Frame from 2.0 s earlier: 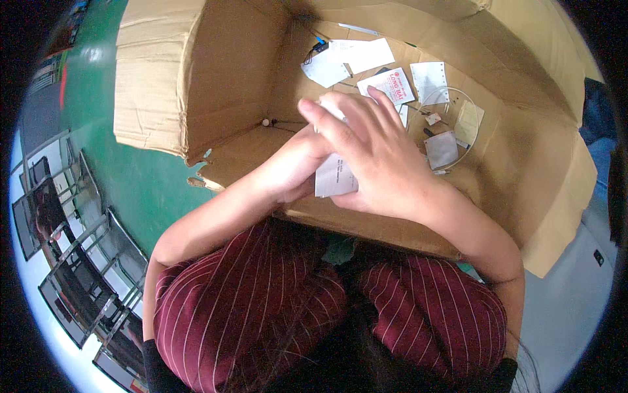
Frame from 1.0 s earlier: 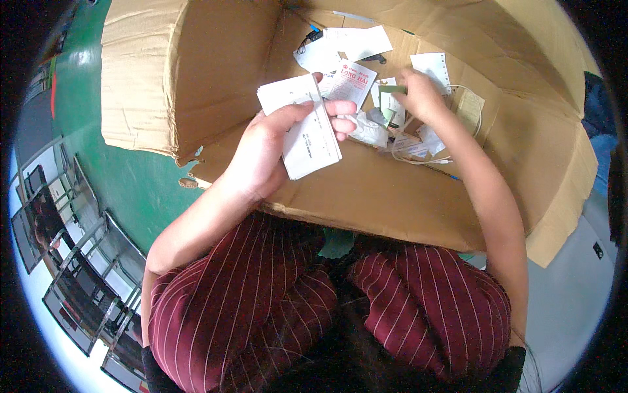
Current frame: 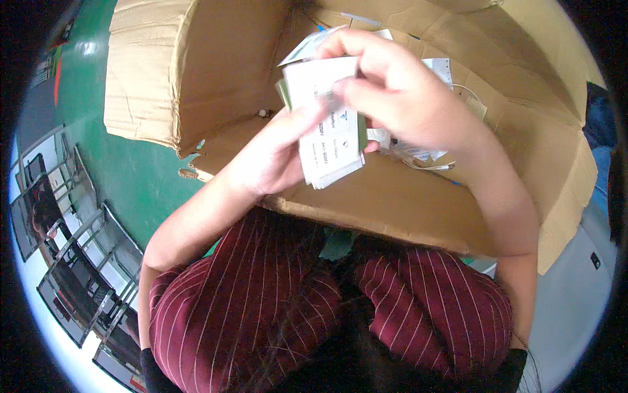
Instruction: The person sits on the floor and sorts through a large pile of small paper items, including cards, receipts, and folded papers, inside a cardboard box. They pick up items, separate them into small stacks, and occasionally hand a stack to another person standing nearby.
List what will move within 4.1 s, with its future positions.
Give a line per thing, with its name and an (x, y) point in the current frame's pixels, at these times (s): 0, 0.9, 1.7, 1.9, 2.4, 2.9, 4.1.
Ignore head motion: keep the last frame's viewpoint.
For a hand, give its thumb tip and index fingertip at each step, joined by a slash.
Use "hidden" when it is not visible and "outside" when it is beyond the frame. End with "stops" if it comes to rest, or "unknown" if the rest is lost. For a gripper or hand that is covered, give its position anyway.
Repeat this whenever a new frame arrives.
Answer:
stack of business cards: (324, 133) (226, 165) (185, 168) (217, 154) (250, 159) (275, 207) (241, 210)
green and white business card: (326, 116) (222, 163) (181, 167) hidden hidden hidden hidden
business card with green HHH logo: hidden hidden (276, 57) (222, 129) (253, 153) (283, 197) (241, 208)
yellow rubber band: hidden (235, 107) (228, 109) (224, 110) (210, 114) (306, 132) hidden
left hand: (307, 89)/(360, 86) (218, 144)/(270, 133) (154, 167)/(207, 106) (210, 139)/(241, 81) (265, 166)/(268, 95) (281, 234)/(323, 179) (229, 197)/(248, 181)
right hand: (339, 89)/(319, 70) (275, 110)/(252, 99) (282, 71)/(277, 69) (251, 139)/(267, 126) (250, 83)/(211, 89) (311, 106)/(317, 116) (327, 83)/(326, 67)

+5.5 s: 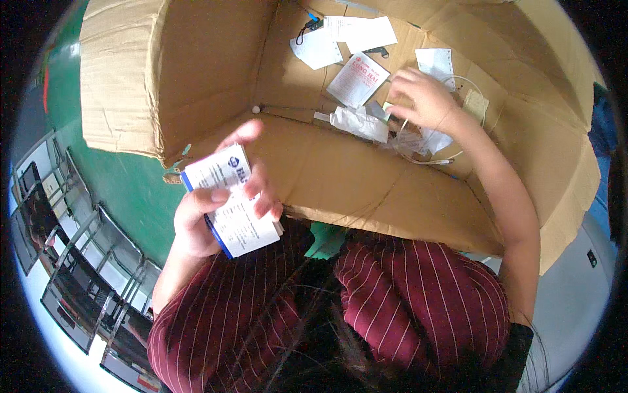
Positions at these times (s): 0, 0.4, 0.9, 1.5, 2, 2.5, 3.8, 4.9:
stack of business cards: (234, 202) (234, 200) (234, 200) (250, 178) (305, 110) (301, 115) hidden hidden
blue-edged Haitian business card: (231, 200) (233, 198) (232, 199) (250, 178) (302, 107) (298, 112) hidden hidden
crumpled white tissue: (359, 124) (355, 132) (403, 71) (434, 14) (406, 72) (419, 59) hidden hidden
left hand: (215, 199)/(257, 123) (215, 190)/(259, 126) (213, 191)/(261, 132) (255, 165)/(291, 97) (346, 80)/(327, 21) (334, 117)/(331, 20) unknown
right hand: (393, 104)/(394, 91) (389, 142)/(389, 132) (418, 80)/(416, 79) (443, 53)/(434, 29) (411, 114)/(430, 60) (449, 77)/(423, 45) unknown

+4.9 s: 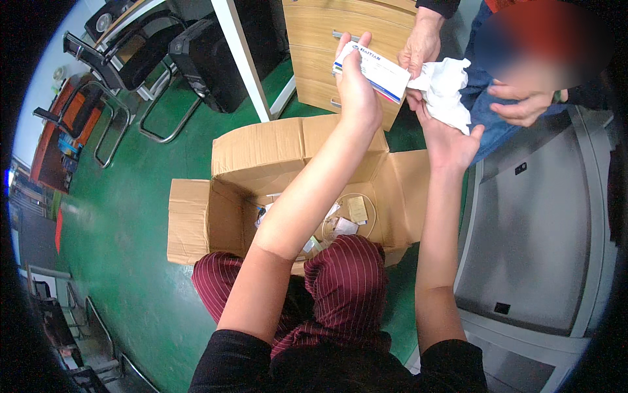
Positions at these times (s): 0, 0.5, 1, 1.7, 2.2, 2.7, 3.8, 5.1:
stack of business cards: (373, 72) (367, 68) (379, 64) (418, 5) outside outside hidden hidden
crumpled white tissue: (444, 90) (445, 67) (445, 67) hidden hidden hidden hidden hidden
white cable: (353, 216) (353, 216) (353, 216) (353, 216) (353, 216) (353, 216) (353, 216) (352, 254)
left hand: (351, 52)/(349, 34) (343, 50)/(338, 31) (354, 42)/(352, 25) (252, 11)/(232, 8) (160, 220)/(159, 205) (178, 246)/(174, 232) (207, 233)/(208, 218) (296, 256)/(295, 253)
right hand: (482, 117)/(450, 83) (506, 114)/(471, 72) (494, 105)/(459, 82) (435, 20)/(429, 20) outside outside (361, 209)/(360, 194) (338, 248)/(333, 242)

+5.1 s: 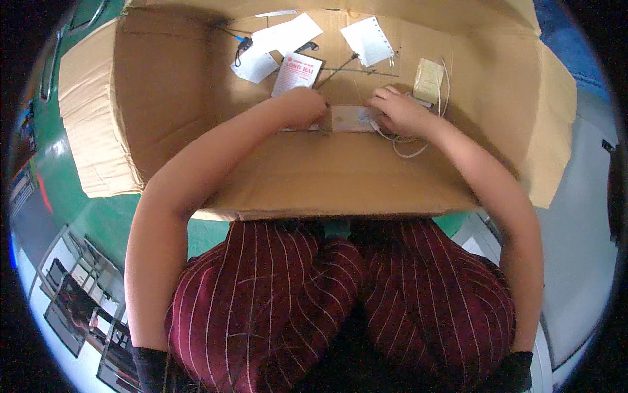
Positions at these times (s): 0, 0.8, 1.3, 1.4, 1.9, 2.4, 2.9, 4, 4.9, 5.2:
white card with red Long Hai print: (296, 75) (299, 71) (312, 72) (314, 64) (324, 33) (305, 40) (308, 40) (246, 2) (254, 20) (266, 20)
white hole-punched note sheet: hidden (394, 114) (402, 105) (405, 92) (339, 77) (312, 74) (321, 81) hidden (342, 45) hidden
folded yellow receipt: (428, 81) (428, 81) (428, 81) (428, 81) (428, 81) (428, 86) (439, 76) (334, 70) (369, 47) (353, 54)
white card with blue stripe: hidden hidden hidden hidden hidden hidden (452, 102) (298, 26) (315, 61) (325, 90)
white cable: (414, 147) (378, 137) stops
left hand: (310, 125)/(306, 119) (299, 85)/(282, 68) (312, 90)/(304, 76) (312, 76)/(308, 69) (336, 51)/(354, 56) (303, 63)/(308, 57) (314, 65)/(321, 64) (287, 30)/(291, 14) (303, 38)/(307, 30) (307, 38)/(326, 35)
right hand: (382, 121)/(373, 108) (405, 112)/(394, 96) (410, 107)/(406, 98) (408, 96)/(406, 89) (335, 68)/(333, 56) (425, 78)/(447, 76) (429, 67)/(438, 66) (345, 66)/(342, 68) (385, 55)/(375, 44) (376, 63)/(370, 45)

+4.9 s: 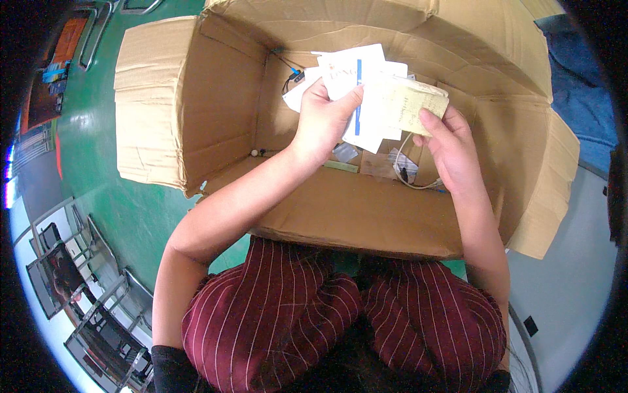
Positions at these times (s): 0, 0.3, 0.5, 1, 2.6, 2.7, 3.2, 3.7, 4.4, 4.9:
white card with red Long Hai print: (341, 67) (354, 70) (352, 78) (366, 83) (376, 89) hidden hidden hidden hidden hidden
white hole-punched note sheet: (391, 98) hidden hidden hidden (368, 134) (340, 134) stops
folded yellow receipt: (416, 106) (403, 109) (426, 93) (414, 107) (418, 83) (395, 99) (356, 105) (307, 119) (246, 122) (243, 115)
white card with blue stripe: (366, 108) (372, 136) (381, 112) (379, 139) (395, 115) hidden hidden hidden hidden hidden
white hole-punched note sheet: (411, 93) (411, 93) (411, 93) (411, 93) (411, 93) (411, 93) (411, 93) (411, 93) (390, 78) (264, 102)
left hand: (360, 86)/(363, 79) (366, 88)/(379, 87) (371, 89)/(383, 89) (384, 104)/(389, 105) (374, 96)/(386, 91) (367, 90)/(382, 91) (324, 66)/(350, 70) (302, 122)/(314, 90) (241, 120)/(259, 87) (249, 118)/(273, 104)
right hand: (425, 113)/(417, 101) (417, 119)/(412, 101) (437, 104)/(429, 94) (427, 109)/(416, 107) (434, 97)/(420, 92) (409, 108)/(405, 104) (379, 104)/(373, 102) (328, 126)/(326, 112) (391, 89)/(395, 87) (290, 131)/(292, 116)

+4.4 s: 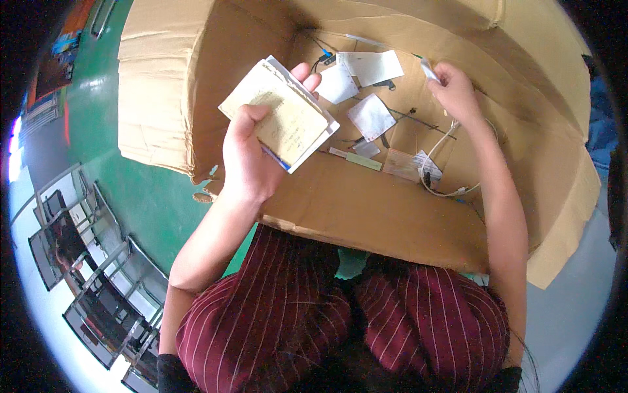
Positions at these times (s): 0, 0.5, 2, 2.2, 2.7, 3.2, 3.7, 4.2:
folded yellow receipt: (276, 114) (274, 101) hidden hidden hidden hidden hidden hidden
white hole-punched note sheet: (430, 72) (303, 94) (237, 122) (246, 122) hidden hidden hidden hidden
white Trimmer card with QR code: (376, 67) (376, 67) (359, 60) (284, 90) (284, 130) (228, 125) (239, 125) (273, 140)
white hole-punched note sheet: (336, 84) (336, 84) (336, 84) (336, 84) (336, 84) (334, 96) (347, 59) (357, 101)
left hand: (266, 104)/(288, 65) (275, 101)/(304, 86) (245, 109)/(244, 77) (260, 103)/(253, 68) (260, 106)/(290, 83) (192, 105)/(226, 71) (221, 107)/(226, 76) (270, 120)/(266, 81)
right hand: (429, 83)/(433, 82) (324, 123)/(329, 107) (353, 56)/(360, 58) (299, 114)/(320, 112) (346, 63)/(340, 54) (348, 85)/(340, 74) (356, 64)/(350, 52) (367, 155)/(370, 150)

